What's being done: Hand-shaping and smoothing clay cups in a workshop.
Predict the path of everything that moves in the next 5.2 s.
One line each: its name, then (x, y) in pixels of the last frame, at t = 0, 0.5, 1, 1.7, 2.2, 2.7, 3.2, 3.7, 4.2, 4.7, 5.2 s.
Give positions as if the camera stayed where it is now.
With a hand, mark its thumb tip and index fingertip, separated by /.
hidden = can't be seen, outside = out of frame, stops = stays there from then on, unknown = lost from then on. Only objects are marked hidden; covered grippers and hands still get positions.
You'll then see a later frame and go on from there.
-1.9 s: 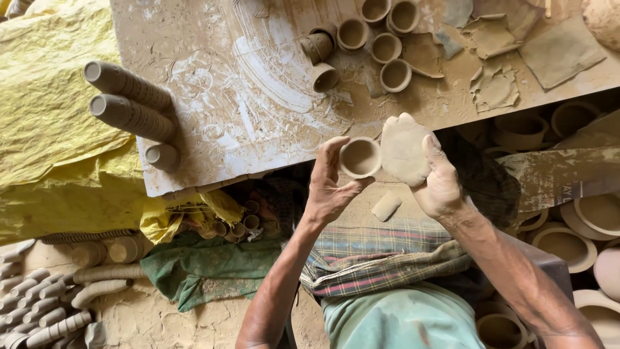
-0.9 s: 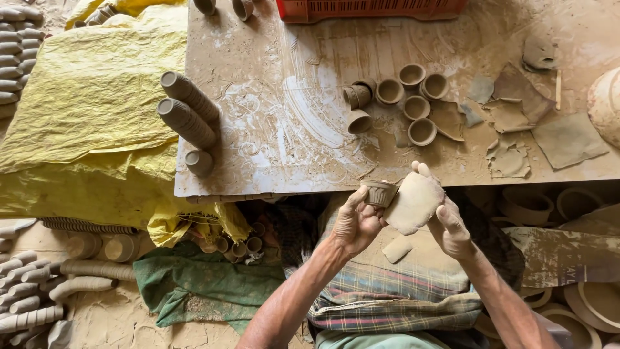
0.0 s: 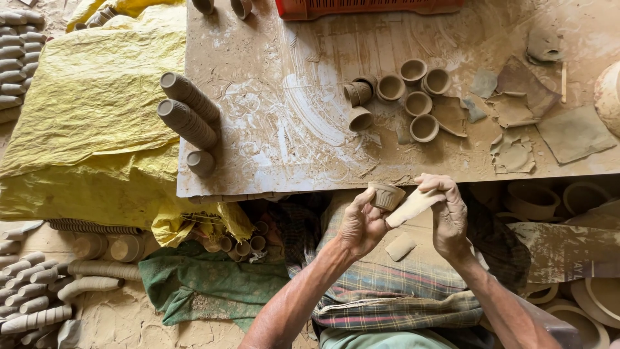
small ribbed clay cup: (386, 196) (375, 196) (373, 184) (387, 195) (415, 221) (410, 227) (403, 220) (397, 213) (395, 216) (416, 208) (422, 213)
flat clay-coated smoothing pad: (414, 207) (443, 214) (447, 214) (442, 217) (440, 221) (427, 229) (421, 228) (423, 219) (416, 219) (440, 215) (444, 217)
left hand: (370, 187)/(393, 187) (361, 188)/(387, 182) (353, 181)/(383, 190) (360, 185)/(388, 181) (418, 247)/(414, 202) (427, 236)/(405, 211) (415, 232)/(422, 227) (406, 219)/(398, 202) (405, 215)/(396, 194) (417, 230)/(414, 191) (424, 228)/(419, 192)
right hand: (432, 197)/(420, 188) (461, 187)/(448, 190) (460, 190)/(449, 192) (456, 190)/(448, 194) (442, 193)/(436, 196) (418, 203)/(405, 206) (424, 193)/(407, 188) (386, 209)/(378, 192) (398, 187)/(373, 188) (412, 180)/(410, 184) (419, 180)/(419, 189)

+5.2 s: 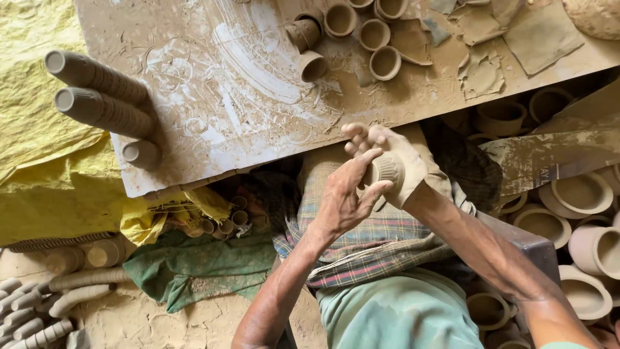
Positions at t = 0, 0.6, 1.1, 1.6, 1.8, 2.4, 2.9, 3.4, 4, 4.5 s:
small ribbed clay cup: (386, 172) (393, 180) (392, 183) (389, 187) (394, 183) (359, 159) (345, 164) (392, 174) (384, 169) (354, 169)
flat clay-coated smoothing pad: (410, 170) (416, 175) (407, 175) (412, 184) (415, 179) (414, 158) (412, 164) (412, 166) (407, 158) (417, 167)
left hand: (391, 188)/(379, 149) (394, 193)/(389, 159) (386, 179)/(391, 174) (393, 205)/(400, 168) (400, 200)/(395, 162) (367, 169)/(362, 145) (323, 143)/(363, 157) (388, 182)/(384, 152) (385, 180)/(378, 151) (334, 147)/(372, 165)
right hand: (377, 134)/(378, 146) (390, 157)/(388, 154) (401, 159)/(389, 161) (368, 203)/(361, 174) (380, 163)/(373, 161) (412, 117)/(403, 132) (406, 125)/(396, 140) (396, 125)/(387, 143) (401, 118)/(392, 131) (410, 125)/(403, 141)

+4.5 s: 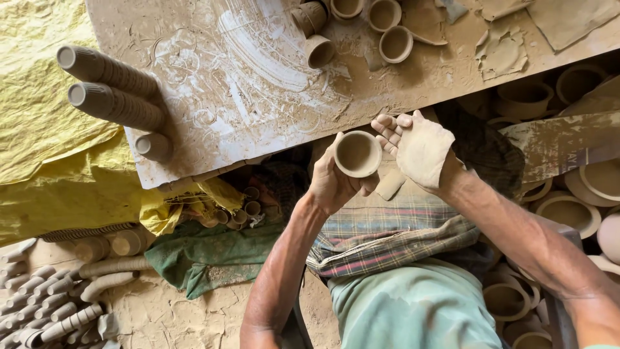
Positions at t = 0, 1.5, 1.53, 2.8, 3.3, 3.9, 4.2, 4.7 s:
small ribbed clay cup: (357, 154) (393, 177) (391, 175) hidden (366, 161) (375, 163) hidden hidden
flat clay-coated smoothing pad: (424, 152) (412, 179) (409, 177) (375, 179) (406, 145) (387, 161) (388, 164) (388, 170)
left hand: (338, 131)/(376, 150) (398, 179)/(396, 154) (394, 175)/(395, 155) (378, 151)/(386, 148) (351, 135)/(373, 145) (364, 148)/(373, 149) (380, 159)/(380, 144) (369, 162)/(369, 155)
right hand: (419, 108)/(410, 125) (411, 132)/(395, 149) (410, 133)/(394, 149) (364, 161)/(360, 144) (395, 101)/(382, 119) (389, 108)/(368, 120) (375, 159)/(362, 156) (373, 114)/(359, 139)

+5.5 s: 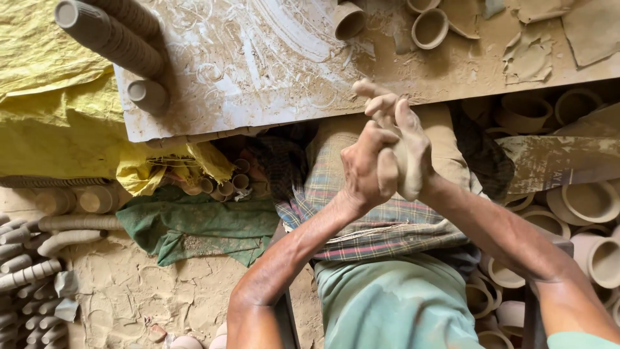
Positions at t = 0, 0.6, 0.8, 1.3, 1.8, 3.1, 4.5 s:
small ribbed clay cup: hidden hidden hidden hidden (366, 134) (390, 170) (406, 137)
flat clay-coated smoothing pad: (411, 159) (396, 167) (413, 154) (405, 166) (435, 127) (425, 130) (428, 138)
left hand: (385, 142)/(391, 135) (384, 134)/(392, 137) (386, 135)/(392, 139) (398, 133)/(404, 134) (359, 104)/(373, 119) (400, 164)/(400, 124) (411, 153)/(399, 113)
right hand: (410, 116)/(372, 116) (392, 129)/(399, 133) (405, 134)/(394, 141) (405, 131)/(411, 133) (446, 76)/(431, 100) (435, 82)/(421, 99) (436, 105)/(412, 78)

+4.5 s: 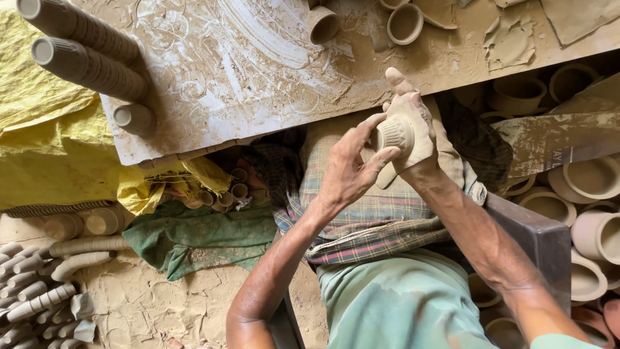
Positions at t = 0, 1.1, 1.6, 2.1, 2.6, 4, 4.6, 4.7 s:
small ribbed clay cup: (392, 137) (400, 139) (402, 140) (410, 146) (414, 145) (411, 146) (409, 148) (398, 139)
flat clay-coated smoothing pad: (415, 136) (415, 121) (419, 137) (428, 132) (431, 147) (429, 125) (433, 129) (424, 120)
left hand: (398, 153)/(383, 113) (406, 165)/(389, 117) (393, 145)/(407, 148) (397, 167)/(402, 126) (404, 153)/(417, 148) (397, 172)/(407, 138) (398, 169)/(394, 132) (386, 164)/(393, 134)
right hand: (419, 102)/(395, 77) (421, 135)/(399, 100) (416, 149)/(402, 114) (432, 150)/(414, 106) (426, 157)/(416, 123) (436, 142)/(419, 100) (429, 155)/(415, 112) (412, 165)/(398, 120)

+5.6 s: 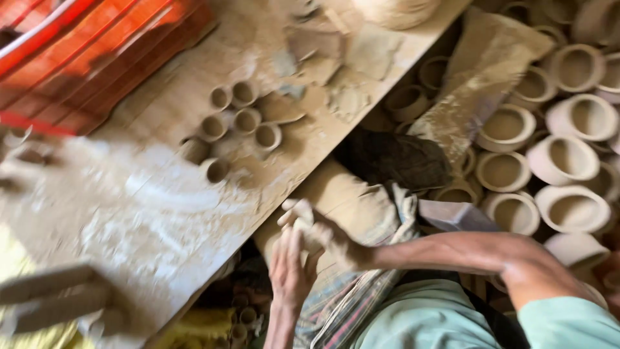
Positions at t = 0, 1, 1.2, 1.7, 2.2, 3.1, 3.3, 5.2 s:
small ribbed clay cup: (304, 233) (317, 214) (323, 214) (318, 208) (323, 212) (293, 209) (273, 220) hidden
flat clay-coated smoothing pad: (315, 225) (322, 195) (329, 207) (323, 191) (331, 201) (300, 199) (303, 194) hidden
left hand: (314, 246)/(294, 226) (333, 236)/(308, 209) (312, 223)/(316, 211) (325, 231)/(319, 210) (323, 223)/(318, 212) (305, 223)/(283, 202) (286, 233)/(269, 212) (291, 223)/(286, 221)
right hand: (322, 232)/(291, 206) (327, 206)/(307, 179) (332, 217)/(312, 193) (327, 204)/(310, 177) (331, 216)/(313, 188) (317, 184)/(284, 192) (312, 210)/(292, 187) unknown

